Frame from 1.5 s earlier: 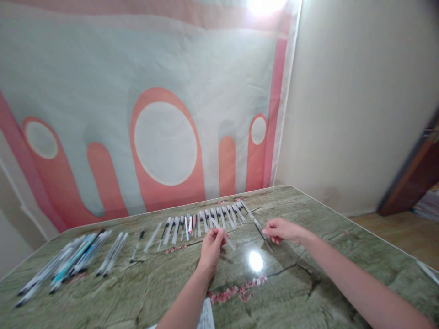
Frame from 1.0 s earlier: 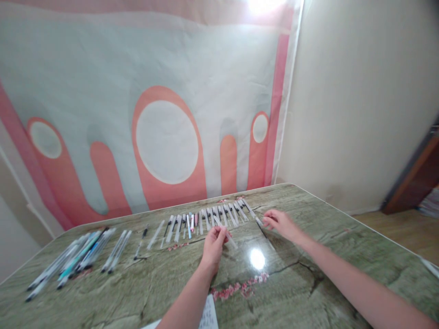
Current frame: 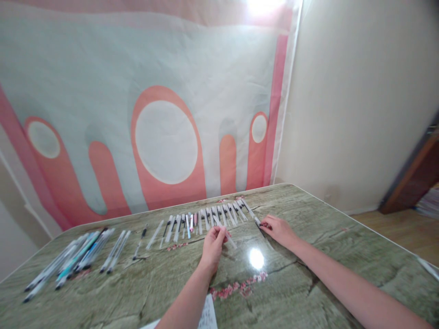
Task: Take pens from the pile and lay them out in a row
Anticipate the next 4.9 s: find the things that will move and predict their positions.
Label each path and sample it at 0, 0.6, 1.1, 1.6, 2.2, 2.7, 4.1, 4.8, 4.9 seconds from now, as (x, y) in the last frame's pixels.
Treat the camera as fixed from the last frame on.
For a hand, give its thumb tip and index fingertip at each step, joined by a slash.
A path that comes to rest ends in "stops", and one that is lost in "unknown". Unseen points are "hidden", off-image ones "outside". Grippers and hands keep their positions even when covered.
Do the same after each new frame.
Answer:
clear pen barrel: (230, 239) (234, 239) (239, 233) (256, 228) (261, 238) stops
clear pen with black end: (119, 251) (119, 251) (119, 251) (119, 251) (119, 251) (119, 251) (225, 244) (226, 248) (227, 248)
left hand: (224, 229)/(226, 234) (230, 233)/(231, 238) (236, 236)/(235, 230) (236, 237)/(234, 231) (229, 233)/(227, 228) (195, 223)/(195, 221) (225, 234)/(227, 234) stops
right hand: (263, 227)/(262, 227) (251, 236)/(250, 237) (250, 249)/(248, 242) (263, 238)/(262, 235) (245, 262)/(246, 264) outside outside (257, 246)/(251, 240) (257, 246)/(252, 240)

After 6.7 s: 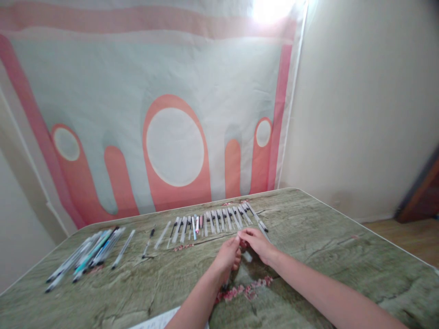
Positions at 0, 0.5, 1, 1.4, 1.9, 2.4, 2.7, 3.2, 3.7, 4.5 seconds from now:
clear pen with black end: (233, 260) (233, 267) (232, 269) (232, 269) (233, 264) stops
right hand: (240, 233)/(241, 240) (253, 216)/(253, 216) (255, 222)/(253, 224) (259, 226)/(254, 220) (250, 228)/(247, 225) (240, 235)/(241, 239) (241, 233)/(242, 239) (241, 233)/(242, 239) (257, 221)/(257, 224) (261, 229)/(260, 231)

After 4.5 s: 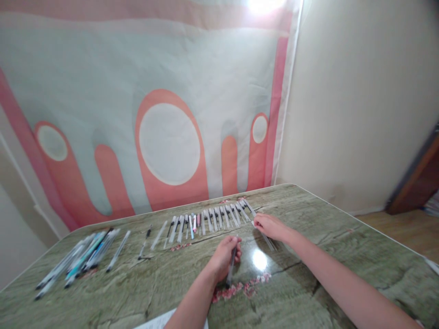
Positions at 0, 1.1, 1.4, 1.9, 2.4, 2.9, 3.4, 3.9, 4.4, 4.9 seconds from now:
clear pen with black end: (232, 262) (224, 230) stops
left hand: (238, 238)/(239, 241) (224, 230)/(225, 228) (224, 231)/(223, 230) (223, 230)/(222, 232) stops
right hand: (258, 227)/(257, 228) (236, 239)/(240, 249) (237, 233)/(238, 244) (237, 236)/(238, 242) (238, 232)/(237, 241) (236, 235)/(238, 240) (238, 233)/(235, 241) (237, 237)/(238, 245) (238, 237)/(239, 243) (241, 237)/(238, 241)

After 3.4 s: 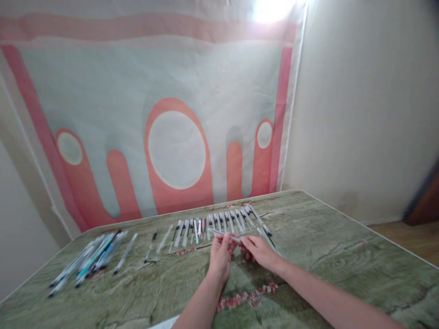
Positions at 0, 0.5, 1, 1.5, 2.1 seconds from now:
clear pen with black end: (226, 236) (228, 238) (228, 238) (228, 237) (214, 237)
left hand: (228, 236)/(227, 239) (228, 236)/(227, 240) (228, 236)/(226, 239) (227, 236)/(226, 240) (214, 235)/(217, 238)
right hand: (243, 239)/(241, 248) (242, 243)/(244, 251) (243, 243)/(244, 250) (247, 244)/(244, 247) (291, 257)/(293, 263)

